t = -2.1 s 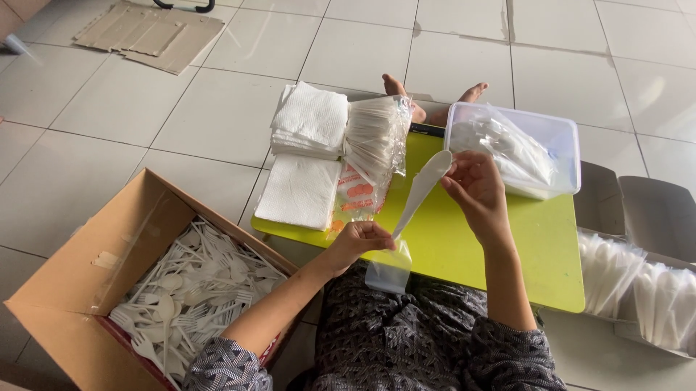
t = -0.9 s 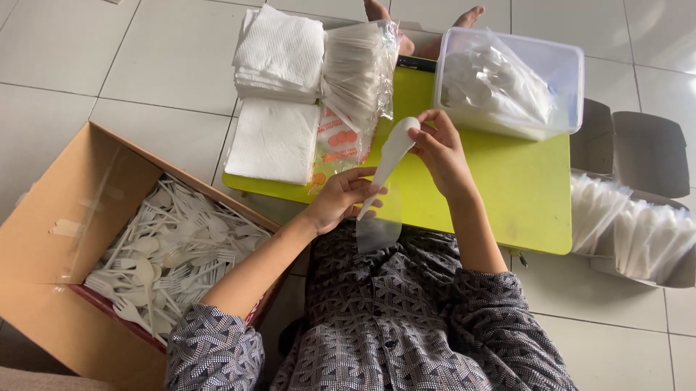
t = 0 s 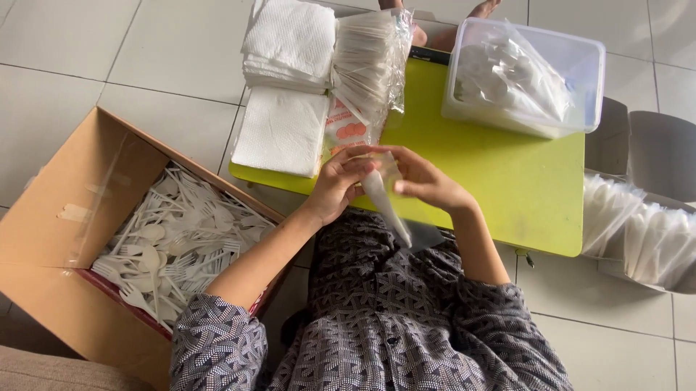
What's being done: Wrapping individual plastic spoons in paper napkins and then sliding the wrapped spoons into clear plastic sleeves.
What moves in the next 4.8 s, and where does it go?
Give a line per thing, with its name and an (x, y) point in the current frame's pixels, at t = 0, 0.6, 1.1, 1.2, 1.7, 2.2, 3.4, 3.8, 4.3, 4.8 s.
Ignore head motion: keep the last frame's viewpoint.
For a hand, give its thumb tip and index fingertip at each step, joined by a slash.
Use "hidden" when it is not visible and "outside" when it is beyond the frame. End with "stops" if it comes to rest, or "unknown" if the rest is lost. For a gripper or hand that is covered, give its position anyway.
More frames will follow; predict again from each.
napkin-wrapped plastic cutlery: (384, 204) (450, 184) (565, 13) (531, 25) (507, 48) (513, 54) hidden hidden hidden hidden
clear plastic sleeve: (396, 211) (457, 180) (574, 6) (536, 21) (511, 43) (515, 51) hidden hidden hidden hidden
left hand: (374, 164)/(373, 148) (433, 158)/(427, 133) outside outside (506, 0)/(515, 3) (533, 6)/outside (198, 322)/(186, 291) (239, 320)/(228, 306) (182, 303)/(177, 276) (228, 246)/(195, 222)
right hand: (385, 190)/(373, 150) (492, 205)/(488, 195) (601, 41)/(628, 16) (590, 38)/(618, 9) (529, 53)/(536, 60) (536, 45)/(526, 71) (211, 91)/(190, 50) (237, 234)/(214, 237) (191, 216)/(188, 210) (193, 200)/(176, 181)

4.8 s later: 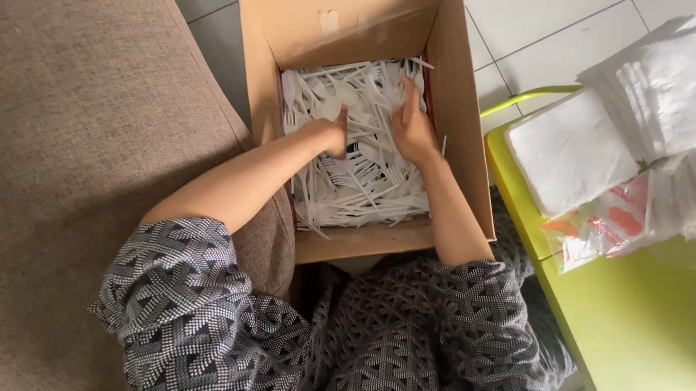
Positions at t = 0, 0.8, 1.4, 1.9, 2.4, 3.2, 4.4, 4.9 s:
white plastic spoon and fork pair: hidden (371, 90) (383, 78) (371, 80) (366, 103) (354, 57) (670, 228) outside
white paper napkin: (571, 151) (571, 151) (571, 151) (571, 151) (571, 151) (571, 151) (532, 153) (685, 242)
left hand: (347, 159)/(342, 111) (372, 117)/(359, 65) (374, 109)/(371, 99) (380, 92)/(370, 87) (383, 113)/(376, 107) (362, 38)/(358, 42) (548, 173)/(563, 143) (663, 261)/outside
right hand: (401, 112)/(405, 79) (387, 111)/(390, 63) (383, 95)/(404, 56) (380, 107)/(375, 80) (373, 129)/(367, 122) (365, 74)/(354, 91) (665, 244)/(629, 236) outside/(685, 360)

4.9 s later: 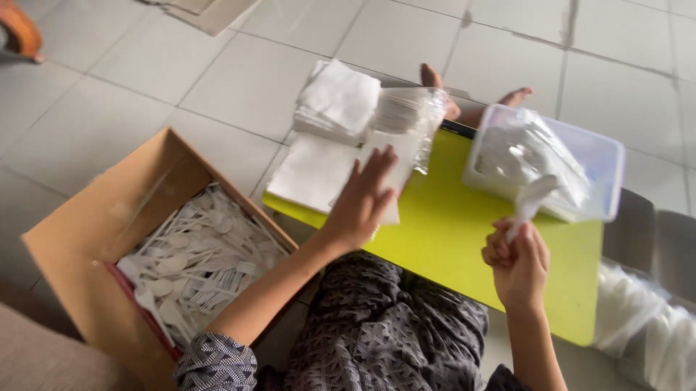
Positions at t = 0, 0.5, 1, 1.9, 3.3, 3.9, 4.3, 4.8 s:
white plastic spoon and fork pair: (524, 212) (540, 274) (500, 251) (439, 270) (445, 256) (440, 254) (432, 253) (431, 252)
white paper napkin: (383, 174) (430, 219) (439, 220) (451, 232) (451, 232) (451, 232) (445, 234) (445, 234)
left hand: (393, 190)/(399, 152) (441, 257)/(447, 215) (446, 272)/(464, 240) (436, 272)/(437, 268) (423, 253)/(428, 253) (418, 248)/(421, 251) (414, 248)/(416, 251) (411, 249)/(418, 251)
right hand: (527, 225)/(499, 222) (533, 290)/(518, 275) (500, 265)/(493, 256) (439, 278)/(441, 266) (489, 268)/(485, 257) (477, 269)/(472, 262) (423, 285)/(456, 258) (450, 275)/(456, 251)

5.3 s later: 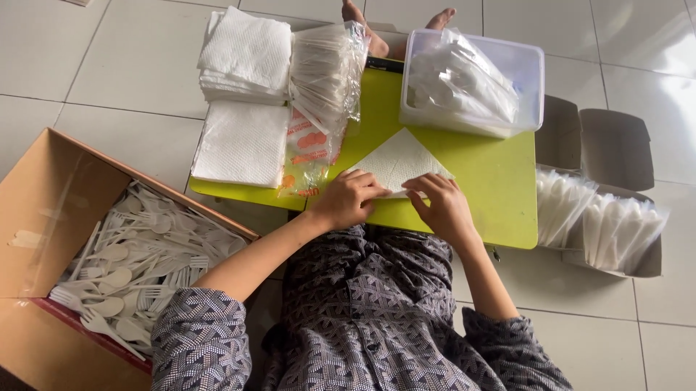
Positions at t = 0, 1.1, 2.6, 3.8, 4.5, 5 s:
white plastic spoon and fork pair: (391, 193) (392, 191) (383, 193) (380, 186) (388, 184) (385, 180)
left hand: (372, 197)/(383, 197) (369, 196)/(387, 193) (379, 199)/(377, 186) (368, 182)/(371, 177) (374, 184)/(378, 171) (366, 181)/(373, 170)

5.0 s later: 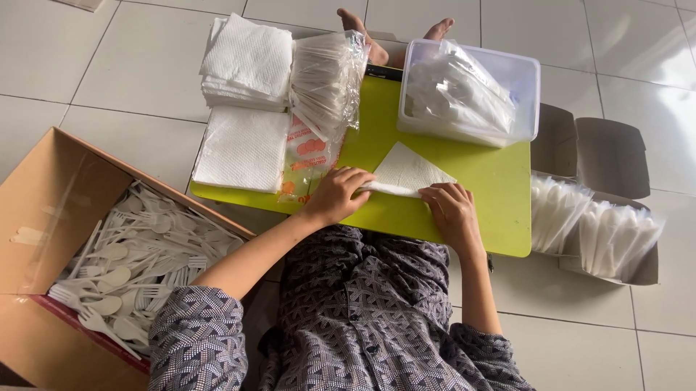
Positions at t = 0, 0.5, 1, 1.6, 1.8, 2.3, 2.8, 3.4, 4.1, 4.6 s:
white plastic spoon and fork pair: (386, 188) (384, 187) (386, 192) (390, 187) (393, 188) (394, 183) (392, 185) (392, 180) stops
left hand: (367, 188)/(374, 178) (363, 179)/(368, 165) (366, 197)/(366, 177) (365, 188)/(368, 173) (368, 185)/(364, 177) (363, 189)/(367, 175) (373, 180)/(370, 175) (365, 178)/(369, 159) (363, 176)/(369, 166) (365, 189)/(368, 168)
right hand: (424, 197)/(418, 191) (425, 199)/(418, 189) (429, 195)/(425, 190) (434, 195)/(429, 182) (435, 195)/(436, 189) (439, 196)/(435, 185) (440, 196)/(437, 185) (441, 194)/(434, 180) (435, 189)/(433, 173) (433, 187)/(429, 170)

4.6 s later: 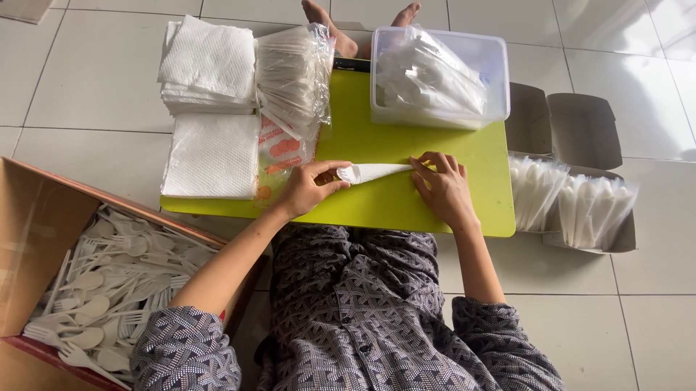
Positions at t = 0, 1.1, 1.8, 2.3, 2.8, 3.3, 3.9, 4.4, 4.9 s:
white plastic spoon and fork pair: (370, 172) (354, 164) (362, 144) (359, 152) (360, 153) (354, 155) (336, 166) (346, 153) (343, 154)
white paper napkin: (376, 171) (361, 165) (361, 148) (358, 156) (360, 157) (354, 158) (337, 168) (346, 157) (343, 158)
left hand: (347, 186)/(348, 164) (329, 151)/(330, 146) (291, 202)/(283, 198) (315, 226)/(292, 159) (314, 227)/(288, 152) (315, 223)/(287, 146) (311, 226)/(287, 146) (283, 205)/(284, 170) (282, 210)/(290, 180)
right hand: (414, 177)/(409, 161) (406, 177)/(402, 168) (342, 187)/(344, 182) (343, 191)/(345, 185) (344, 193)/(347, 187) (342, 193)/(344, 187) (340, 199)/(342, 192) stops

